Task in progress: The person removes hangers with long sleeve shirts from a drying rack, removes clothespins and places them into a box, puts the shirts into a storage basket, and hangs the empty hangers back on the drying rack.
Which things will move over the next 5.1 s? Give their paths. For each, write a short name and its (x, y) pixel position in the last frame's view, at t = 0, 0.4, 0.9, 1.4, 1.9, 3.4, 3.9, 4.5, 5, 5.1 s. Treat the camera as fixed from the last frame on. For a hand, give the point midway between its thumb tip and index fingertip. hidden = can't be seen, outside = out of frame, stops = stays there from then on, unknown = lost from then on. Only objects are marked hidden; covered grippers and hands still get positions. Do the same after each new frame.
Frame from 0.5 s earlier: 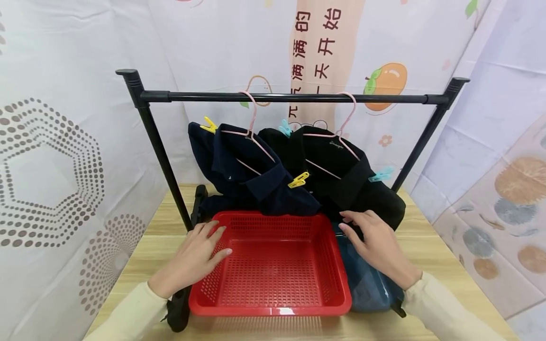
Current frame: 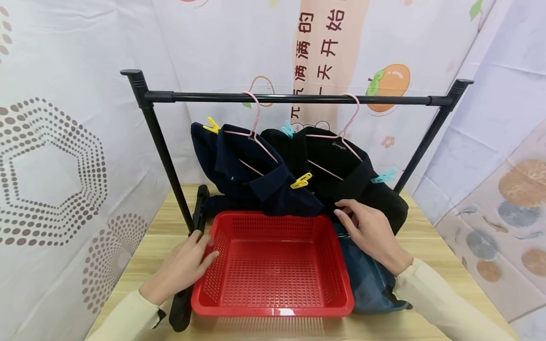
navy collared shirt: (247, 180) (247, 180) (247, 180) (249, 181) (257, 174) (277, 193) (269, 207) (264, 227) (265, 240) (265, 243)
pink clothes hanger: (253, 135) (253, 135) (253, 135) (251, 135) (257, 123) (292, 140) (288, 160) (278, 183) (272, 212) (270, 217)
yellow clothespin: (301, 181) (301, 181) (301, 181) (305, 174) (315, 165) (363, 189) (359, 209) (353, 231) (343, 246) (339, 250)
yellow clothespin: (212, 126) (212, 126) (212, 126) (210, 130) (211, 122) (217, 148) (213, 169) (202, 194) (203, 229) (206, 234)
left hand: (211, 252) (201, 260) (201, 272) (201, 276) (200, 278) (201, 278) (201, 278) (201, 275) (199, 276) (196, 280)
right hand: (336, 211) (320, 200) (308, 200) (314, 192) (325, 180) (374, 207) (371, 228) (363, 248) (354, 264) (351, 267)

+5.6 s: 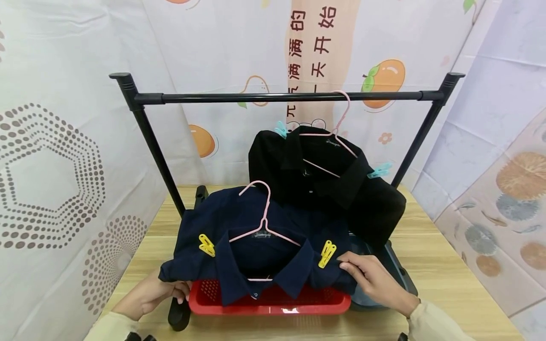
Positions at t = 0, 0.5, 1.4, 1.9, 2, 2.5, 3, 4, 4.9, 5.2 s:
pink clothes hanger: (264, 227) (259, 235) (258, 230) (257, 233) (256, 234) (250, 234) (250, 237) stops
yellow clothespin: (327, 254) (322, 257) (325, 249) (324, 249) (323, 248) (318, 249) (318, 247) (316, 252) (321, 250) (323, 246)
left hand: (188, 282) (177, 264) (196, 271) (205, 270) (204, 271) (200, 267) stops
right hand: (338, 270) (334, 271) (337, 263) (336, 262) (336, 263) (335, 259) (321, 251) (317, 253) (324, 248) (327, 245)

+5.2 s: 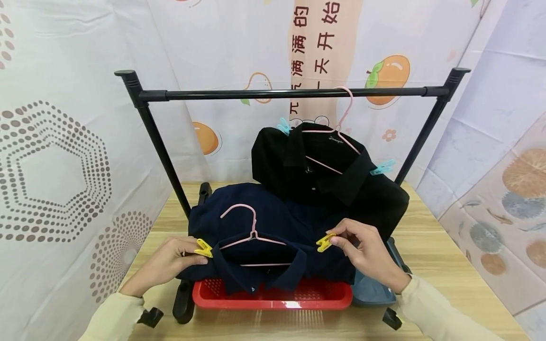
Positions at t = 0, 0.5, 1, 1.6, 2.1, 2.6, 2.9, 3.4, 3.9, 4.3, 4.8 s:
yellow clothespin: (325, 242) (327, 233) (332, 232) (348, 230) (359, 231) (370, 233) (373, 235) (373, 243) (372, 250) (372, 251) (364, 263)
right hand: (329, 241) (332, 233) (337, 231) (352, 230) (363, 231) (373, 232) (376, 234) (375, 242) (369, 250) (368, 258) (364, 260)

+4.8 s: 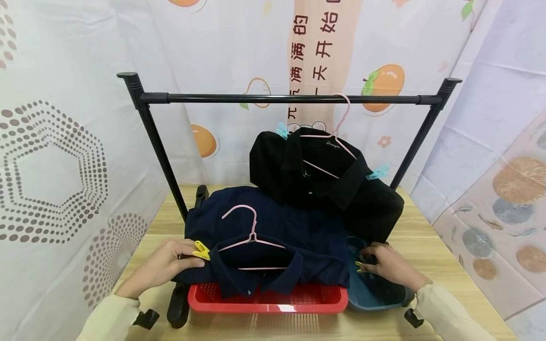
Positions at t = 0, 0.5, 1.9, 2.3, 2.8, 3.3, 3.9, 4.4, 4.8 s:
navy collared shirt: (268, 242) (267, 242) (267, 240) (264, 237) (264, 218) (273, 218) (277, 225) stops
pink clothes hanger: (253, 238) (254, 237) (253, 237) (253, 237) (252, 233) (255, 221) (254, 228) (254, 233) (254, 235)
right hand: (360, 264) (353, 250) (289, 251) (275, 252) (248, 258) (215, 262) (197, 253) (193, 257) (194, 259)

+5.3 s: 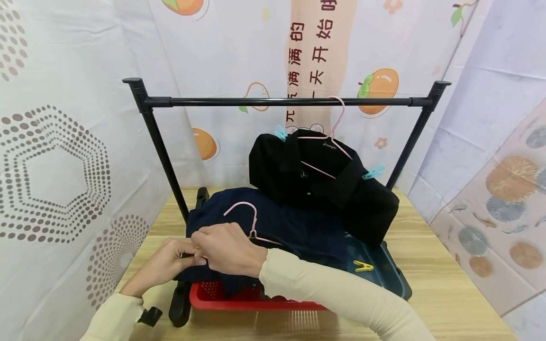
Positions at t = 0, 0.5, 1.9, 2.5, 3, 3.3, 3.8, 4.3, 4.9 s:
navy collared shirt: (271, 226) (273, 226) (267, 210) (244, 230) (261, 240) (266, 240) stops
pink clothes hanger: (253, 234) (254, 230) (255, 213) (252, 234) stops
yellow clothespin: (198, 248) (205, 252) (239, 243) (259, 241) (275, 236) (285, 234) (301, 227) (313, 229) (331, 233)
right hand: (194, 254) (197, 253) (233, 243) (255, 241) (273, 235) (285, 232) (302, 225) (315, 226) (334, 231)

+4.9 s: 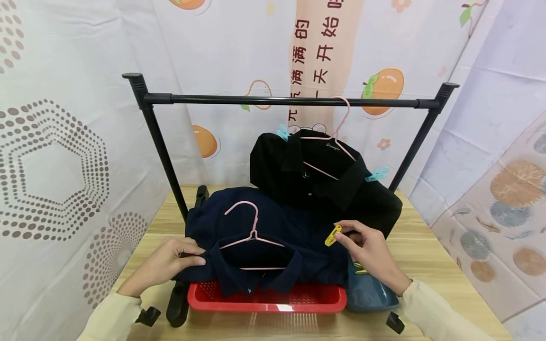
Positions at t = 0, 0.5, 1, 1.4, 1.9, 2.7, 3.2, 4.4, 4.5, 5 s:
pink clothes hanger: (253, 236) (254, 236) (253, 237) (254, 238) (254, 237) (254, 236) (253, 235) (253, 237) (253, 236) (245, 219)
yellow clothespin: (333, 236) (345, 241) (357, 246) (363, 251) (365, 256) (365, 257) (363, 256) hidden hidden hidden
left hand: (203, 263) (203, 263) (203, 264) (202, 265) (202, 264) (202, 263) (202, 263) (202, 264) (202, 263) (207, 247)
right hand: (336, 234) (349, 239) (360, 244) (365, 249) (366, 252) (364, 257) (367, 260) (331, 265) (331, 265) (332, 250)

